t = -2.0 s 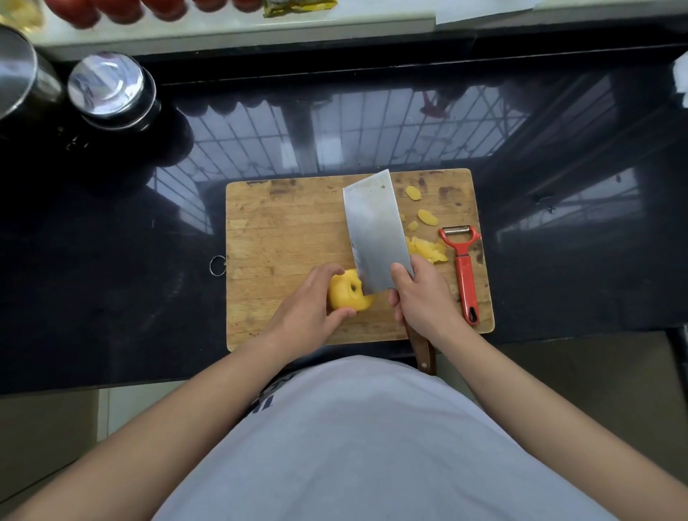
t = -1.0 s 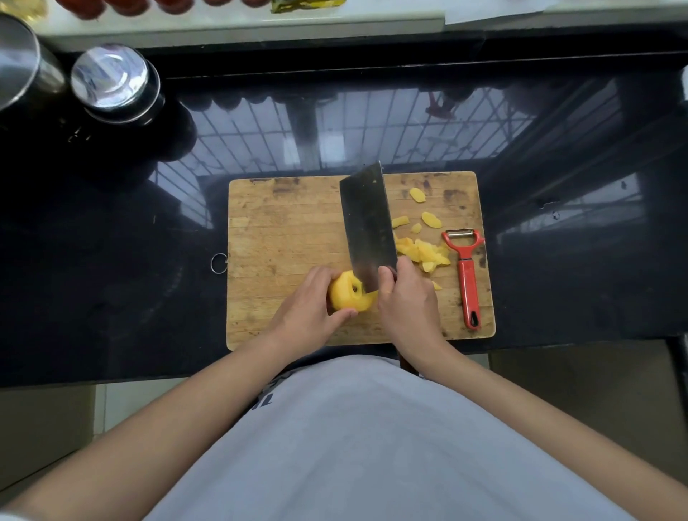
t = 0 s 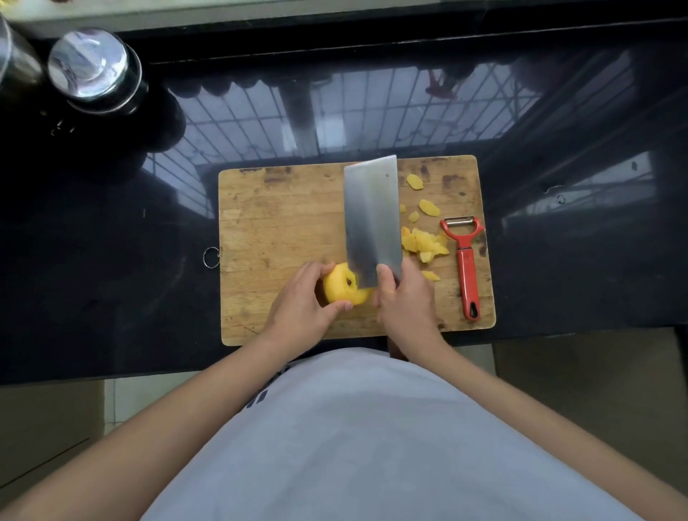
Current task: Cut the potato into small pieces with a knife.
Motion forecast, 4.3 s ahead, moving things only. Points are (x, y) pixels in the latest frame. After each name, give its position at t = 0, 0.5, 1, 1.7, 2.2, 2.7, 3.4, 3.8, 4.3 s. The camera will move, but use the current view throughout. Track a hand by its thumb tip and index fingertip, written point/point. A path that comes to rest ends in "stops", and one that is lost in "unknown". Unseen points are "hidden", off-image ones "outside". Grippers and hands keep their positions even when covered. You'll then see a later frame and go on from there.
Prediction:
steel cleaver with wooden handle: (374, 232) (371, 232) (374, 233) (370, 235) (384, 247) (380, 246) (412, 233) (472, 242) (414, 240)
left hand: (351, 301)/(334, 267) (349, 301)/(332, 267) (348, 301)/(331, 264) (347, 302)/(334, 263) (346, 299)/(336, 259) (344, 300)/(334, 259) (338, 263)/(340, 260) (389, 222)/(390, 212) (353, 307)/(338, 255)
right hand: (381, 263)/(379, 275) (383, 258)/(378, 266) (383, 261)/(378, 268) (383, 259)/(378, 265) (388, 268)/(380, 271) (385, 269)/(375, 272) (417, 256)/(407, 256) (473, 272)/(460, 272) (422, 271)/(412, 277)

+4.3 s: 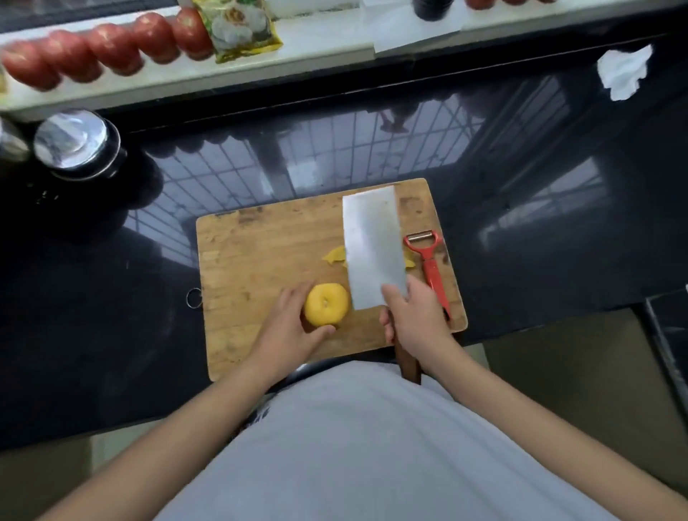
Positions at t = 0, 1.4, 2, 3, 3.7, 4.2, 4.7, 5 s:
steel cleaver with wooden handle: (376, 257) (340, 248) (349, 259) (335, 246) (348, 255) (350, 259) (389, 242) (402, 241)
left hand: (332, 328)/(313, 281) (335, 325)/(317, 285) (334, 323)/(314, 284) (337, 322)/(316, 287) (336, 322)/(316, 287) (336, 323)/(315, 287) (330, 299)/(319, 288) (332, 304)/(324, 284)
right hand: (388, 284)/(380, 290) (350, 275)/(354, 292) (358, 281)/(352, 288) (347, 279)/(353, 294) (356, 280)/(352, 289) (358, 281)/(349, 287) (394, 266)/(384, 268) (409, 263)/(401, 262)

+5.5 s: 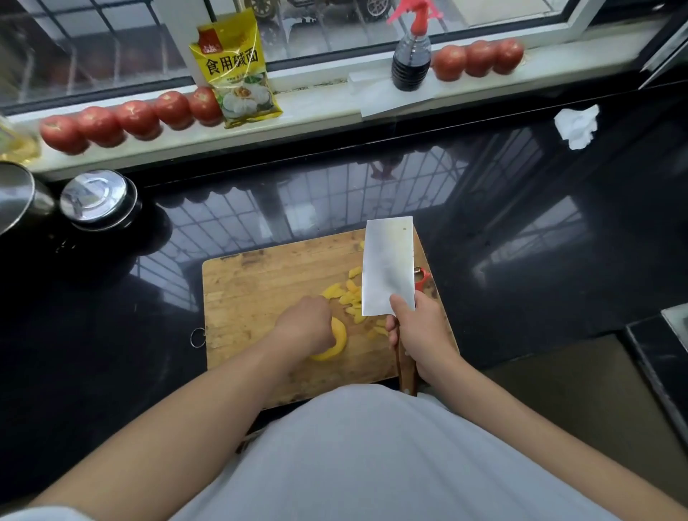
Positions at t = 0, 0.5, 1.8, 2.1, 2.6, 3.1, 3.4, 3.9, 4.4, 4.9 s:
steel cleaver with wooden handle: (388, 275) (392, 279) (414, 292) (389, 293) (310, 291) (295, 297) (293, 299) (290, 302) (295, 303) (297, 301)
peeled yellow potato: (327, 338) (330, 337) (329, 332) (288, 327) (297, 352) stops
left hand: (322, 331)/(321, 319) (313, 321)/(323, 326) (334, 348)/(345, 308) (308, 342)/(285, 313) (311, 373)/(284, 328) (304, 364)/(283, 333) stops
right hand: (396, 292)/(390, 292) (399, 296)/(394, 296) (422, 312)/(414, 315) (402, 314)/(393, 317) (327, 314)/(327, 325) (313, 321)/(317, 333) (310, 322)/(313, 331) (305, 325)/(310, 332) (311, 323)/(313, 331) (311, 322)/(315, 331)

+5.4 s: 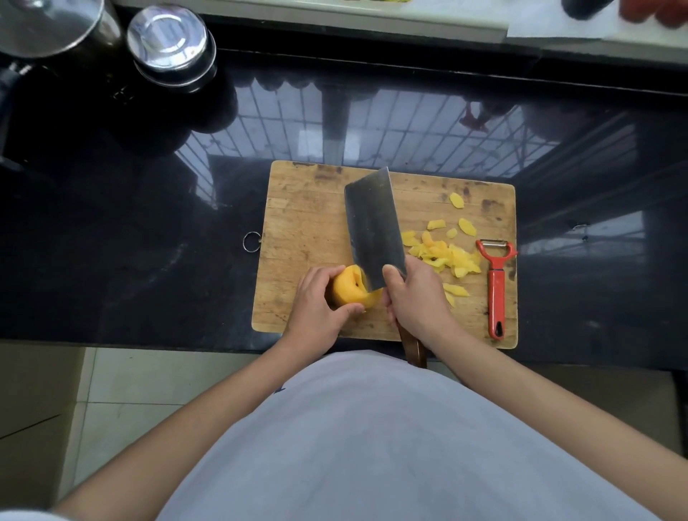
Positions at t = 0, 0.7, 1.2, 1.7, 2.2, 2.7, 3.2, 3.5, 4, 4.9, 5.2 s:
steel cleaver with wooden handle: (376, 238) (437, 219) (451, 245) (430, 260) (424, 266) (424, 262) (418, 266) (416, 264) (414, 265) (412, 263) (407, 264)
peeled yellow potato: (351, 287) (374, 293) (382, 296) (385, 307) (383, 307) (385, 305) (381, 305) (381, 304) (381, 306) (375, 304) (374, 305)
left hand: (362, 304)/(345, 269) (381, 315)/(348, 290) (362, 311)/(398, 280) (391, 332)/(372, 277) (389, 329)/(374, 278) (389, 327)/(375, 274) (385, 327)/(374, 273) (386, 324)/(374, 270) (388, 324)/(372, 271) (381, 326)/(365, 279) (379, 325)/(363, 278)
right hand: (388, 263)/(386, 275) (447, 254)/(442, 270) (461, 278)/(454, 292) (443, 294)/(439, 311) (433, 300)/(434, 320) (431, 295)/(432, 314) (428, 297)/(427, 317) (425, 295)/(423, 315) (422, 297)/(422, 313) (419, 294)/(415, 309) (418, 291)/(412, 299)

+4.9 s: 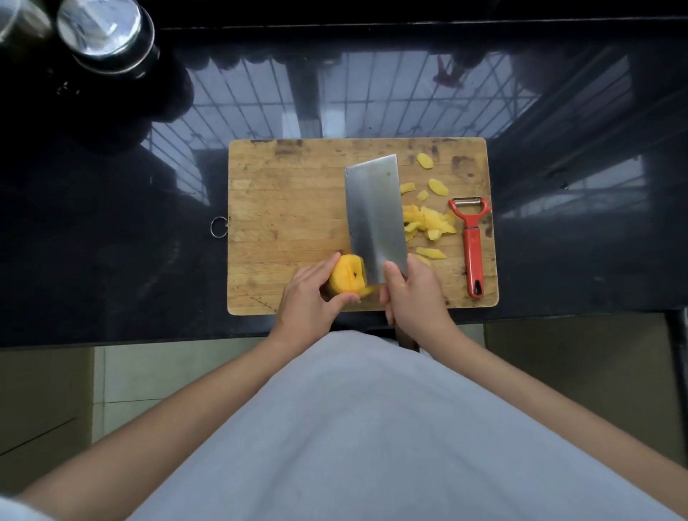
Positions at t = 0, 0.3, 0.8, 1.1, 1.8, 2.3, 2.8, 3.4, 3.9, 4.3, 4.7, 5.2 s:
steel cleaver with wooden handle: (377, 230) (373, 231) (370, 230) (370, 230) (370, 228) (370, 226) (366, 214) (351, 156) (377, 128) (387, 127) (387, 132) (442, 75)
peeled yellow potato: (347, 276) (346, 277) (347, 276) (347, 274) (346, 274) (344, 267) (331, 254) (295, 187) (313, 161) (320, 167) (321, 168) (294, 207)
left hand: (354, 297)/(335, 252) (353, 296)/(333, 251) (353, 294)/(335, 250) (353, 290)/(333, 248) (356, 291)/(333, 250) (354, 285)/(332, 248) (350, 274)/(322, 232) (271, 158)/(286, 146) (288, 125)/(316, 121) (283, 122)/(320, 126) (295, 120)/(322, 119) (290, 155)/(334, 208)
right hand: (388, 261)/(386, 276) (386, 258)/(381, 267) (384, 254)/(379, 265) (384, 251)/(378, 258) (384, 251)/(377, 258) (382, 247)/(374, 253) (377, 239)/(373, 253) (353, 189)/(351, 199) (373, 170)/(358, 183) (383, 172)/(365, 183) (387, 179)/(375, 192) (464, 137)/(448, 158)

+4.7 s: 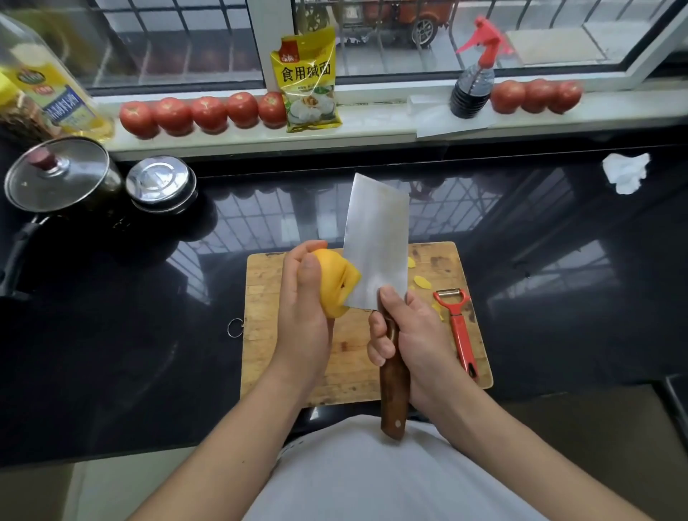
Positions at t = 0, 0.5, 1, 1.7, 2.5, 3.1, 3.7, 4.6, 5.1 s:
steel cleaver with wooden handle: (376, 252) (409, 217) (350, 243) (367, 255) (365, 289) (421, 289) (374, 314) (345, 362) (339, 357)
peeled yellow potato: (331, 281) (311, 311) (322, 321) (331, 312) (342, 327) (347, 335) (330, 351) (337, 354) (338, 352)
left hand: (312, 251)/(330, 248) (308, 273)/(341, 309) (329, 288)/(365, 321) (337, 282)/(369, 317) (352, 304)/(377, 338) (342, 305)/(380, 321) (332, 349)/(332, 354) (330, 357)/(341, 359) (334, 358)/(345, 355)
right hand: (380, 285)/(371, 295) (430, 255)/(422, 269) (393, 273)/(396, 298) (403, 298)/(408, 323) (397, 311)/(400, 334) (438, 309)/(436, 327) (406, 350)/(411, 358) (416, 411)/(411, 406) (415, 413)/(404, 401)

